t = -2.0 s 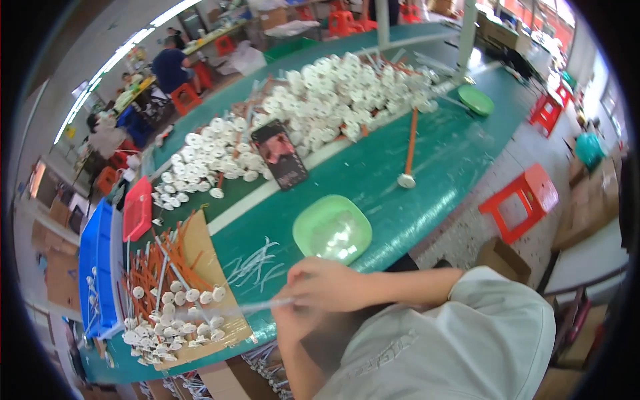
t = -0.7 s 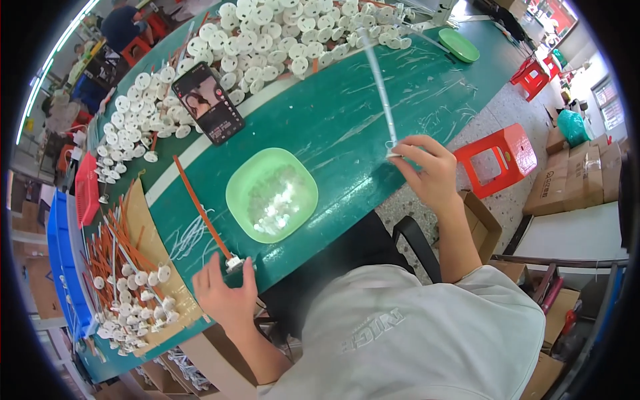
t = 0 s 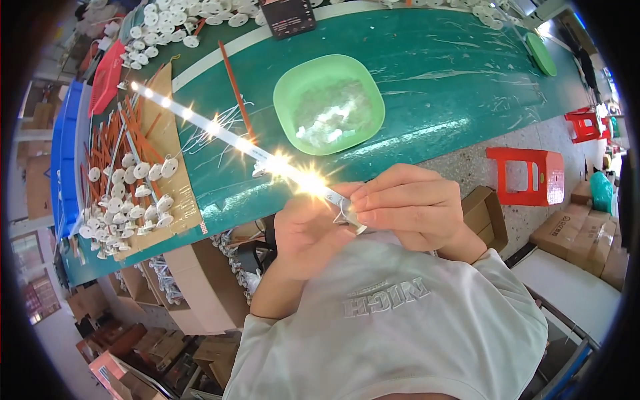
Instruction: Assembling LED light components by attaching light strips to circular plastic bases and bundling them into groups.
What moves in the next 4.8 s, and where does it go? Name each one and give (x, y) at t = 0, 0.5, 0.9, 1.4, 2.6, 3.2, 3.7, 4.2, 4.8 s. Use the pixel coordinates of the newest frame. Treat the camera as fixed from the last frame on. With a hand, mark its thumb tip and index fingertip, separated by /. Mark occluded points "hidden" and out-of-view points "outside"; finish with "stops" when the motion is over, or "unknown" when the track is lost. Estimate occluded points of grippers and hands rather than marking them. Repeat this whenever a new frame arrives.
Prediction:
orange-backed LED strip with round white base: (245, 147) (225, 133) (148, 182) (154, 172) (266, 371) (304, 380) (323, 373) (340, 364) (338, 345)
left hand: (349, 234)/(350, 210) (324, 239)/(326, 197) (243, 189)/(229, 165) (251, 179)/(235, 157) (320, 340)/(297, 289) (300, 355)/(297, 314) (310, 361)/(306, 337) (317, 369)/(315, 335) (345, 329)/(308, 293)
right hand: (373, 215)/(363, 213) (344, 214)/(327, 219) (339, 129)/(332, 118) (337, 119)/(336, 109) (336, 283)/(330, 291) (338, 299)/(337, 297) (336, 274)/(337, 271) (346, 270)/(350, 274) (361, 287)/(367, 298)

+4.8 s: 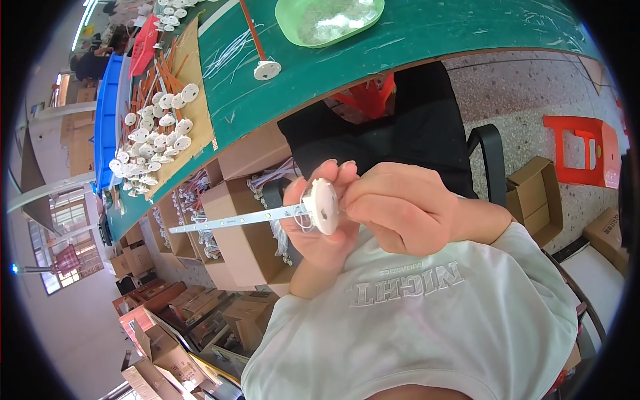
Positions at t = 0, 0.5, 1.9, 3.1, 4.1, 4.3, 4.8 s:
orange-backed LED strip with round white base: (250, 218) (252, 219) (359, 45) (422, 46) (426, 53) (437, 58) (412, 34)
left hand: (331, 256)/(281, 184) (354, 246)/(314, 182) (354, 160)/(331, 133) (351, 160)/(336, 134) (354, 157)/(338, 132) stops
right hand: (361, 195)/(358, 197) (369, 197)/(364, 201) (354, 157)/(357, 132) (362, 159)/(354, 150) (362, 154)/(356, 145) (362, 156)/(353, 148) (368, 151)/(367, 144)

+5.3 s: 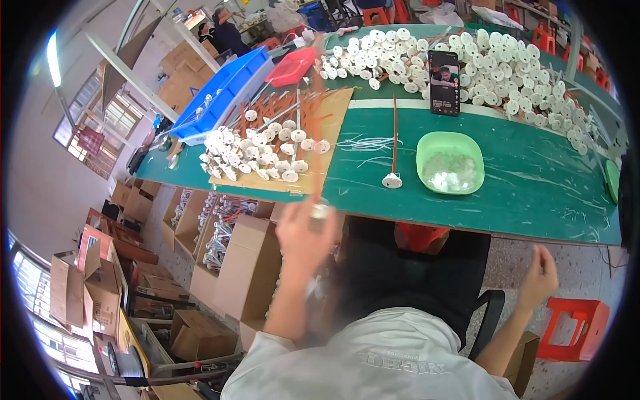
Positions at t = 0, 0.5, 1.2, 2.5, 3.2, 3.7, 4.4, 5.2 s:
orange-backed LED strip with round white base: (318, 150) (242, 108) (240, 112) (224, 121) (224, 121) (224, 121) (224, 121) hidden
bundle of LED strips with white bases: hidden hidden (305, 132) (309, 122) (312, 110) (297, 107) (301, 100) (300, 57)
left hand: (330, 210)/(318, 197) (243, 126)/(232, 130) (242, 121)/(233, 125) (246, 149)/(230, 144) stops
right hand: (539, 250)/(541, 246) (570, 269)/(567, 274) (568, 249)/(562, 269) (287, 119)/(307, 118) (299, 103)/(300, 104) (274, 110)/(284, 108) (281, 95)/(281, 91) (282, 27)/(281, 39)

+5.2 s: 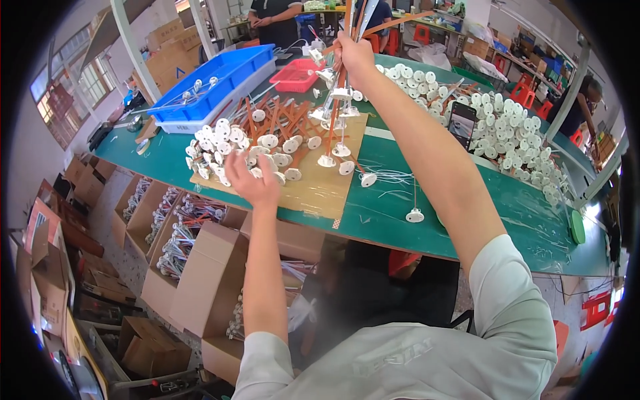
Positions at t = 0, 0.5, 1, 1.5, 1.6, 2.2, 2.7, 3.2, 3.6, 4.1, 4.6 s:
bundle of LED strips with white bases: (345, 70) (470, 111) (548, 178) (532, 189) (529, 192) (521, 194) (517, 191) (520, 184) (515, 177) (523, 182) (523, 184)
left hand: (259, 154)/(240, 148) (403, 159)/(398, 132) (555, 186)/(545, 146) (555, 175)/(549, 166) (544, 189)/(535, 174) (535, 201)/(528, 188) (527, 196)/(521, 190) (527, 195)/(524, 190) (527, 183)/(526, 187) (536, 186)/(530, 190) (534, 183)/(529, 175)
right hand: (337, 32)/(331, 44) (477, 20)/(472, 38) (539, 155)/(536, 159) (521, 191)/(531, 177) (519, 199)/(535, 172) (523, 207)/(522, 197) (571, 197)/(567, 196) (521, 196)/(524, 192) (571, 207)/(564, 209) (538, 195)/(537, 196) (522, 209)/(540, 189)

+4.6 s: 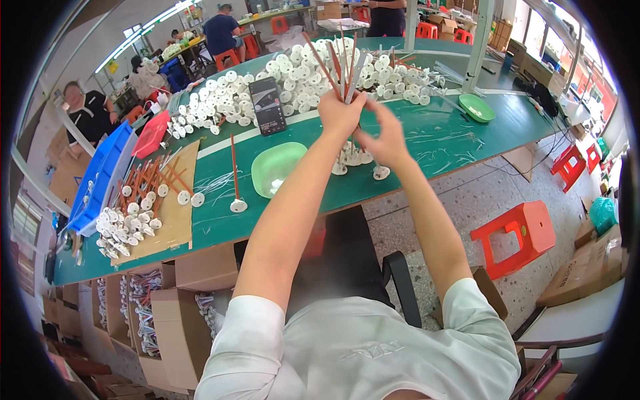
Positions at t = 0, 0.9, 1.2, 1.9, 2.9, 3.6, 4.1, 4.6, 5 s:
bundle of LED strips with white bases: (346, 108) (349, 110) (353, 109) (380, 272) (328, 247) (206, 258) (201, 252) (240, 244) (286, 248)
white twist tie: hidden hidden hidden hidden hidden hidden (215, 187) (244, 215) (292, 250)
left hand: (363, 98)/(355, 95) (351, 43)/(341, 34) (365, 47)/(366, 47) (422, 270)/(415, 260) (329, 280)/(334, 257) (199, 266)/(225, 267) (199, 261)/(219, 262) (232, 257)/(250, 236) (278, 257)/(301, 246)
right hand: (358, 132)/(370, 100) (312, 38)/(332, 39) (326, 33)/(332, 21) (326, 241)/(331, 225) (304, 238)/(307, 245) (221, 186)/(215, 184) (235, 192)/(230, 190) (253, 215)/(249, 215) (297, 253)/(291, 249)

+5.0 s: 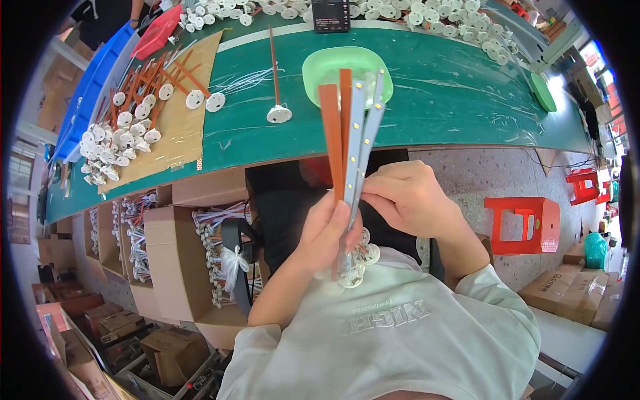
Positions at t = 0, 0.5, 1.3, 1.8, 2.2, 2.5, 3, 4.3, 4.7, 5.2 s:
bundle of LED strips with white bases: (348, 185) (352, 191) (350, 193) (339, 190) (326, 191) (332, 198) (339, 200) (308, 184) (323, 190) (335, 189)
white twist tie: (361, 192) (369, 204) (353, 203) (344, 203) (337, 201) (339, 206) (342, 209) (325, 202) (337, 206) (342, 208)
left hand: (341, 199)/(365, 184) (348, 212)/(373, 190) (352, 215)/(354, 191) (333, 195)/(349, 201) (324, 194)/(340, 201) (321, 201)/(345, 210) (332, 201)/(354, 209) (311, 201)/(317, 199) (315, 194)/(336, 201) (334, 206)/(344, 195)
right hand: (367, 197)/(362, 191) (389, 201)/(388, 196) (370, 227)/(352, 213) (351, 201)/(348, 200) (344, 215)/(341, 203) (359, 215)/(359, 207) (354, 221)/(348, 214) (354, 205)/(357, 212) (346, 204)/(345, 200) (347, 217)/(344, 211)

